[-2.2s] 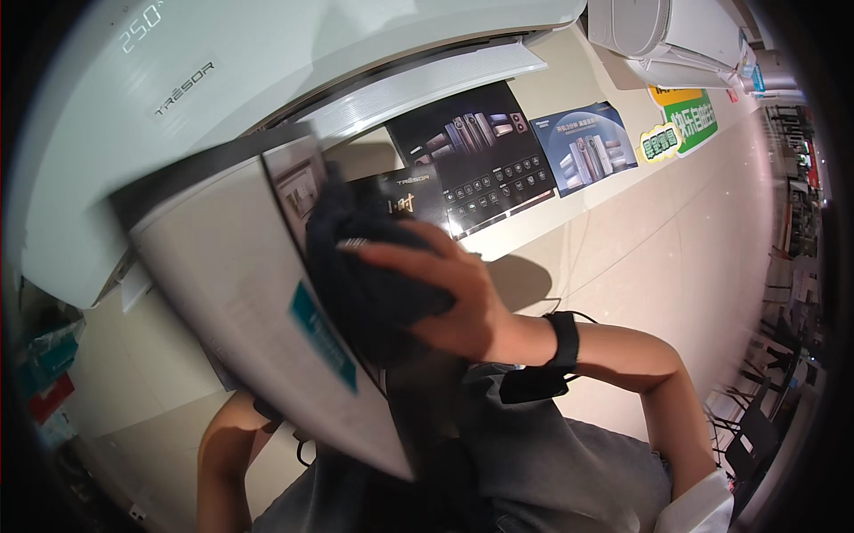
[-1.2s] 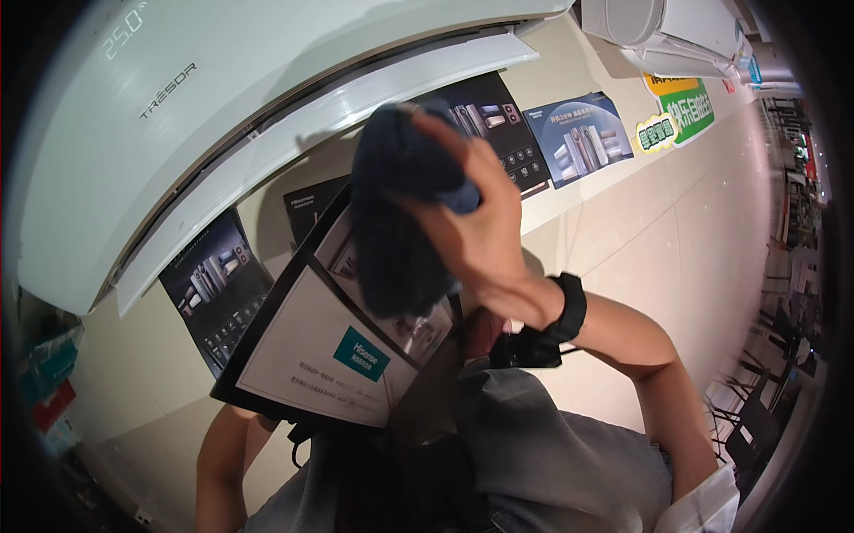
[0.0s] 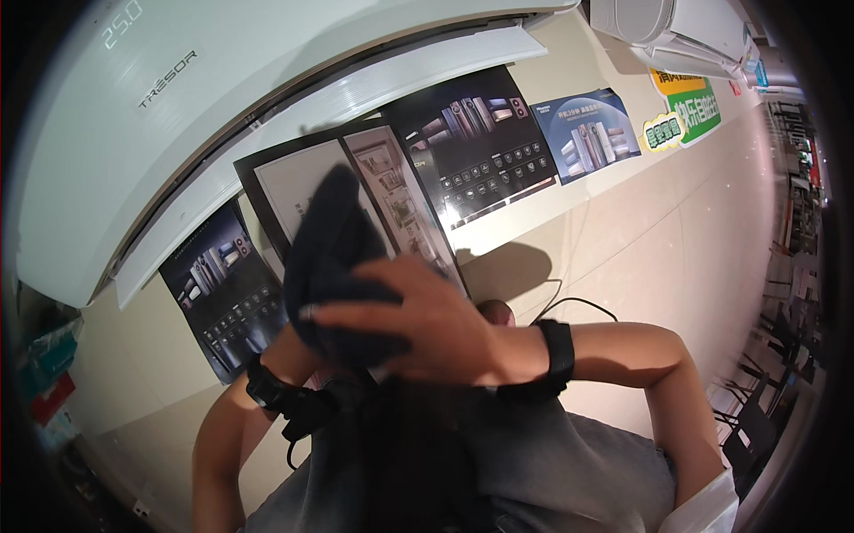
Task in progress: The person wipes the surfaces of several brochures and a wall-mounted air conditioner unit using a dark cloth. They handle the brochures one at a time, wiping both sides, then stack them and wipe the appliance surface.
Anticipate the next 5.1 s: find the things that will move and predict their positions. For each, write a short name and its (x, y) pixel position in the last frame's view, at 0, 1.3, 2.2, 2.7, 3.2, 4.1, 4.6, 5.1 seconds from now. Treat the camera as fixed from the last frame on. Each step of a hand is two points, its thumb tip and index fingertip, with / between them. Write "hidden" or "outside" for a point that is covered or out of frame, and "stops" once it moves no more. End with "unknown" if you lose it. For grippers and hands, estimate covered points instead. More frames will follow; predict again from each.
dark blue cloth: (336, 273) (337, 364) (397, 286) (424, 264) (423, 295) (427, 252) (407, 252) (438, 158)
black brochure with white back and teal logo: (360, 213) (361, 251) (328, 324) (370, 318) (252, 302) (227, 284) stops
black brochure with gold lettering and table back: (317, 199) (317, 199) (317, 199) (317, 199) (317, 199) (374, 252) (388, 259) (407, 275)
left hand: (314, 240)/(365, 234) (339, 240)/(379, 233) (386, 337)/(399, 291) (321, 264)/(318, 231) (200, 279)/(196, 283) (334, 267)/(302, 228) (361, 287)/(349, 242) (385, 319)/(381, 260)
right hand: (380, 346)/(318, 313) (400, 389)/(333, 382) (415, 343)/(387, 256) (406, 307)/(383, 247) (415, 277)/(404, 243) (426, 229)/(421, 208) (405, 272)/(401, 224) (438, 202)/(442, 131)

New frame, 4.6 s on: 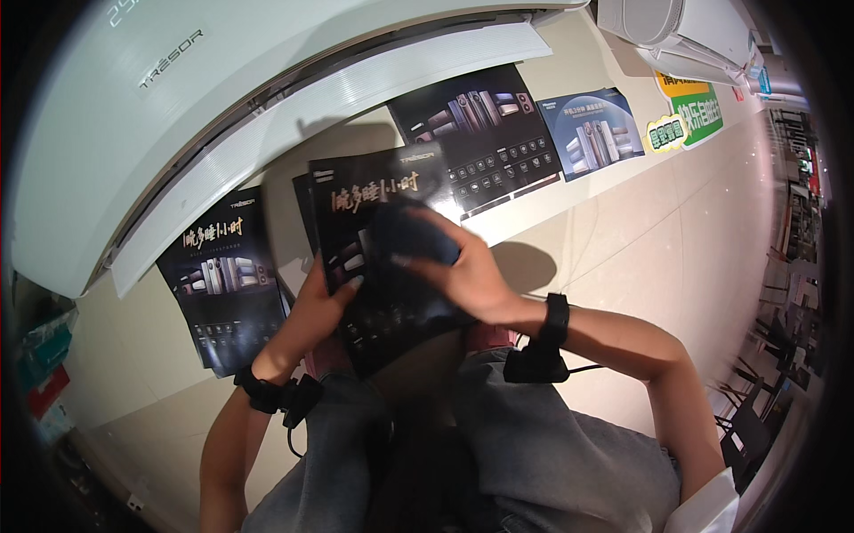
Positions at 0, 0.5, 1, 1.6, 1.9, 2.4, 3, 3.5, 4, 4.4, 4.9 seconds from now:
dark blue cloth: (407, 247) (443, 150) (375, 298) (438, 148) (398, 274) (435, 227) (492, 171) (596, 98) (418, 144) (365, 221) (402, 238)
black brochure with gold lettering and table back: (390, 253) (410, 269) (354, 202) (375, 242) (363, 224) (369, 220) (388, 225) (369, 210) (419, 255) (425, 260) (429, 244)
left hand: (359, 282)/(347, 236) (384, 315)/(381, 254) (316, 270)/(313, 210) (335, 272)/(332, 215) (315, 246)/(312, 198) (305, 238)/(282, 191) (386, 315)/(398, 271) (305, 291)/(321, 267) (366, 289)/(365, 272) (372, 307)/(369, 282) (324, 256)/(365, 258)
right hand: (405, 267)/(402, 218) (441, 195)/(447, 122) (432, 363)/(357, 338) (449, 167)/(438, 105) (424, 327)/(375, 290) (441, 201)/(439, 157) (512, 143)/(522, 117) (641, 82)/(654, 75) (451, 194)/(431, 148) (433, 238)/(379, 222) (427, 288)/(373, 269)

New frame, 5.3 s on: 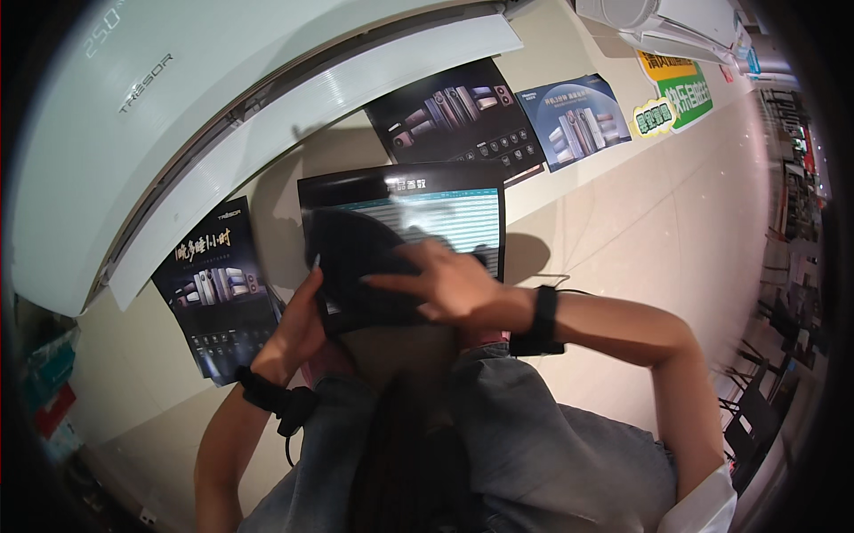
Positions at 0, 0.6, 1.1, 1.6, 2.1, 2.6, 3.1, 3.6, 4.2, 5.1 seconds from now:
dark blue cloth: (360, 264) (384, 253) (428, 167) (440, 131) (454, 154) (392, 243) (319, 302) (338, 279) (418, 172) (362, 266)
black brochure with gold lettering and table back: (407, 240) (402, 244) (391, 240) (350, 320) (243, 281) (223, 269) stops
black brochure with blue planet: (454, 120) (454, 120) (454, 120) (454, 120) (454, 120) (454, 120) (451, 136) (395, 185) (387, 206) (383, 191)
left hand: (315, 265)/(346, 263) (324, 265)/(348, 261) (329, 268)/(340, 257) (256, 333)/(259, 295) (224, 357)/(228, 335) (297, 285)/(316, 251) (324, 301)/(337, 273) (330, 285)/(345, 253) (322, 244)/(307, 218) (302, 230)/(351, 226)
right hand: (426, 299)/(371, 281) (432, 297)/(379, 273) (445, 146)/(450, 107) (473, 126)/(478, 104) (475, 128)/(480, 105) (399, 226)/(389, 182) (439, 198)/(442, 146) (389, 292)/(387, 226) (437, 201)/(431, 141) (390, 303)/(368, 247)

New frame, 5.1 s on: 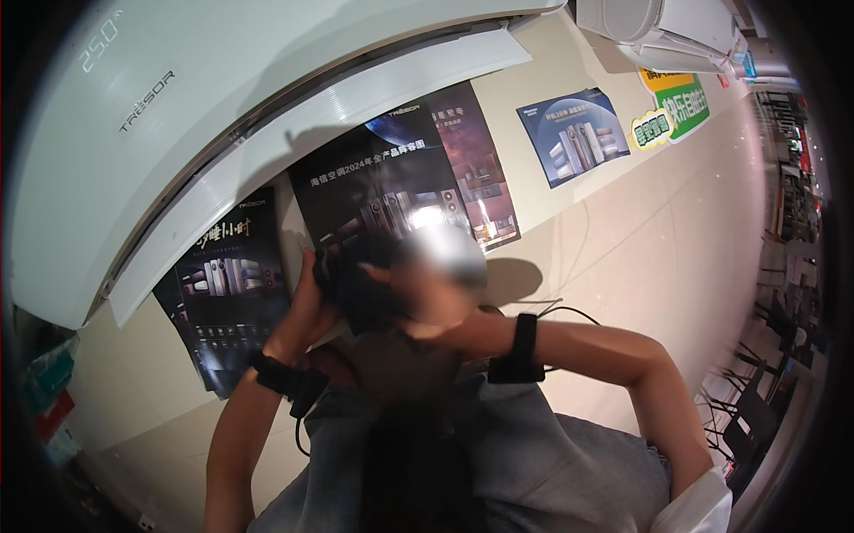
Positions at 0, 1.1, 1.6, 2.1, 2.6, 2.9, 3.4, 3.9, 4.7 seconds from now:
dark blue cloth: (367, 282) (445, 163) (522, 139) (342, 277) (447, 172) (377, 279) (354, 188) (416, 171) (472, 148)
black brochure with blue planet: (387, 207) (377, 278) (411, 245) (412, 248) (405, 250) (413, 245) (388, 205) (379, 220) (315, 323)
left hand: (306, 245)/(355, 240) (329, 358)/(343, 307) (368, 348)/(392, 304) (366, 327)/(336, 268) (366, 327)/(328, 262) (364, 326)/(320, 266) (372, 321)/(392, 296) (370, 305)/(365, 261) (228, 366)/(230, 356)
right hand: (394, 318)/(373, 264) (456, 154)/(473, 115) (548, 135)/(559, 113) (386, 335)/(347, 305) (465, 206)/(461, 158) (433, 325)/(394, 307) (390, 217)/(379, 169) (436, 173)/(431, 123) (496, 137)/(498, 120)

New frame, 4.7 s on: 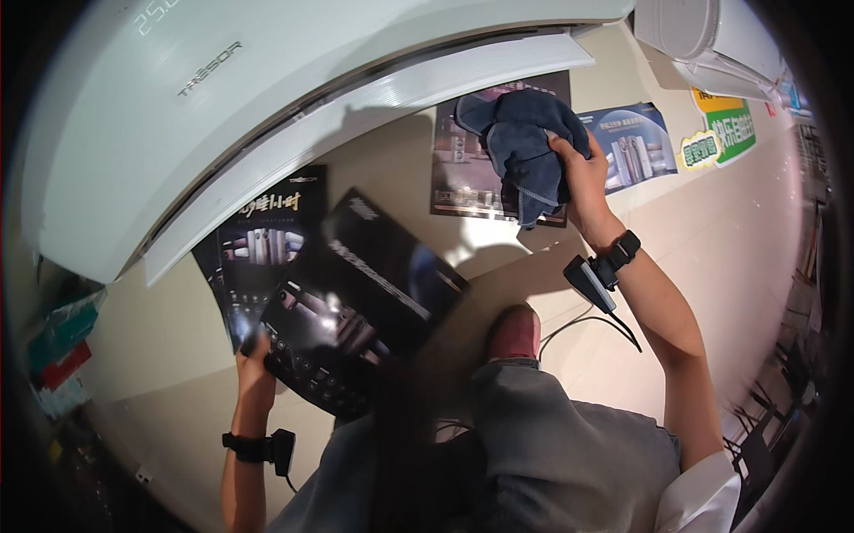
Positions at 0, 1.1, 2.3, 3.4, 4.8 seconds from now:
dark blue cloth: (527, 147) (488, 220) (447, 159) (457, 132) (494, 147)
black brochure with blue planet: (354, 300) (312, 269) stops
purple brochure with product grid back: (480, 160) (463, 187) (461, 216) (468, 226) (459, 206)
left hand: (259, 332)/(263, 323) (405, 225)/(384, 202) (431, 275)/(421, 291) (425, 274)/(418, 285) (414, 247)/(413, 267)
right hand: (551, 138)/(554, 122) (508, 234)/(515, 196) (458, 191)/(454, 143) (489, 171)/(458, 132) (504, 229)/(500, 179)

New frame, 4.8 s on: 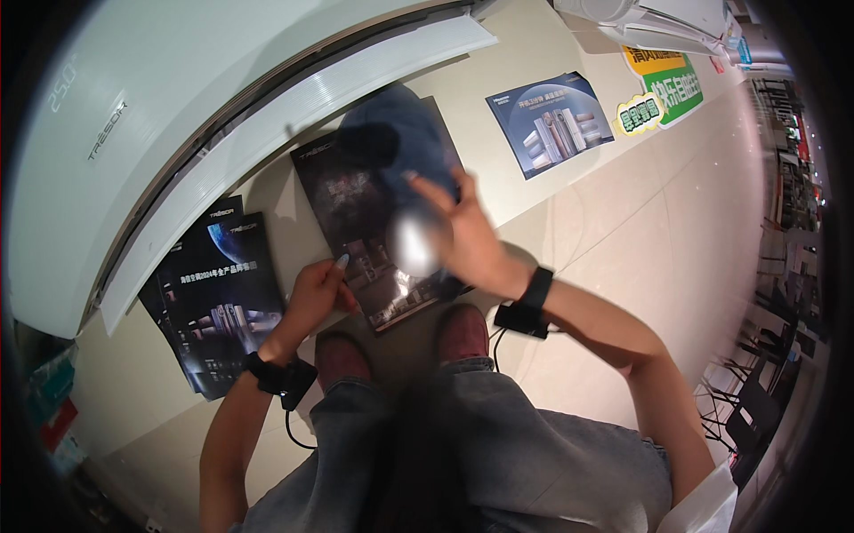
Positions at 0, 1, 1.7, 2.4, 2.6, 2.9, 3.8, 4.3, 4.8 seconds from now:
dark blue cloth: (400, 147) (420, 148) (579, 91) (353, 212) (374, 260) (418, 123) (421, 173) (405, 196) (481, 149)
purple brochure with product grid back: (380, 213) (386, 214) (363, 207) (392, 217) (401, 211) (388, 224) (407, 186) (397, 208) (367, 219)
left hand: (341, 262)/(344, 282) (400, 307)/(407, 271) (281, 306)/(294, 280) (357, 305)/(366, 292) (374, 319)/(380, 300) (362, 308)/(372, 290) (317, 278)/(344, 273) (321, 235)/(342, 238) (304, 284)/(285, 310)
right hand: (425, 230)/(409, 179) (420, 185)/(418, 120) (621, 60)/(613, 53) (380, 247)/(347, 218) (364, 316)/(320, 300) (430, 163)/(400, 131) (430, 175)/(434, 146) (417, 185)/(409, 192) (523, 119)/(496, 119)

